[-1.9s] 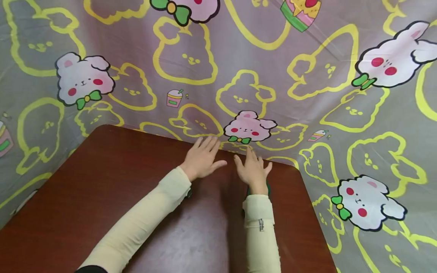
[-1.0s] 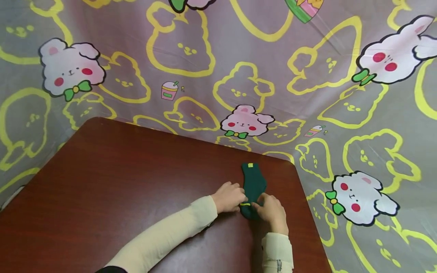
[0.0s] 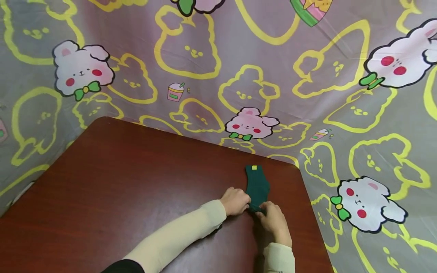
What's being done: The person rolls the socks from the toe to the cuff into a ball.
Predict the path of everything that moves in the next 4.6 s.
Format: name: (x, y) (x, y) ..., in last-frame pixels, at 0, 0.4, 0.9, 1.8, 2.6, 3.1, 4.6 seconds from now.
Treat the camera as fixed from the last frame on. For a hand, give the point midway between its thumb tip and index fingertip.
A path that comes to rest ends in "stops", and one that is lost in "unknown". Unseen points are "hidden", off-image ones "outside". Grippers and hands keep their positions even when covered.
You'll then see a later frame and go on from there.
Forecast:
left hand: (247, 208) (249, 205) (251, 197) (251, 201) (251, 203) (250, 200) (248, 198)
right hand: (257, 212) (260, 208) (260, 203) (257, 206) (256, 208) (256, 208) (261, 196)

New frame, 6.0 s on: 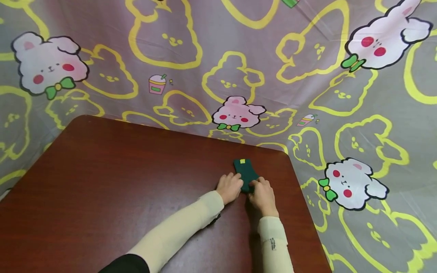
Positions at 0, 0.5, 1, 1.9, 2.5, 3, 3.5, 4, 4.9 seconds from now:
dark green pair of socks: (246, 175) (246, 177) (245, 179) (246, 177) (245, 177) (245, 178) (245, 184) stops
left hand: (239, 190) (238, 187) (242, 181) (240, 185) (240, 185) (238, 184) (239, 180) (237, 181) (242, 180)
right hand: (249, 190) (249, 186) (251, 185) (248, 188) (248, 187) (248, 183) stops

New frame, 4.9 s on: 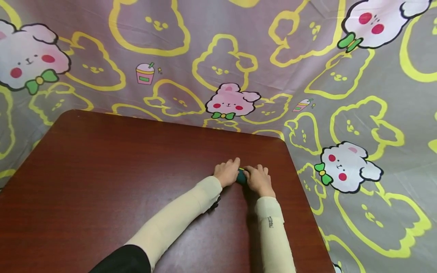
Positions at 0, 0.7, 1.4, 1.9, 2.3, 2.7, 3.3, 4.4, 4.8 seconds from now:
dark green pair of socks: (241, 176) (242, 174) (249, 163) (244, 162) (243, 167) (244, 168) (244, 172) (245, 170) (250, 169)
left hand: (238, 170) (237, 170) (246, 164) (249, 161) (247, 160) (248, 165) (243, 173) (248, 164) (253, 161)
right hand: (243, 170) (241, 176) (251, 165) (246, 166) (248, 165) (249, 162) (248, 161) (251, 162) (259, 159)

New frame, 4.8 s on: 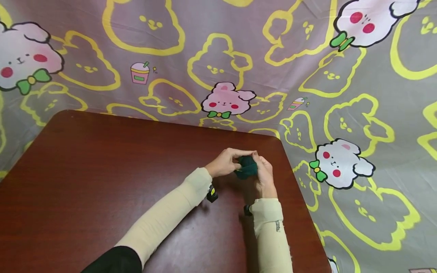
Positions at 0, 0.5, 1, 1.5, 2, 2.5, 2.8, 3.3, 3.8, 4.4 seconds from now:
dark green pair of socks: (246, 167) (241, 168) (239, 166) (239, 158) (240, 153) (242, 151) (247, 149) (247, 147) (253, 151) (243, 164)
left hand: (249, 159) (245, 161) (242, 160) (240, 149) (238, 145) (238, 143) (241, 141) (245, 141) (250, 148) (240, 165)
right hand: (255, 157) (249, 158) (249, 163) (250, 163) (250, 167) (246, 169) (248, 164) (249, 160) (263, 157) (250, 159)

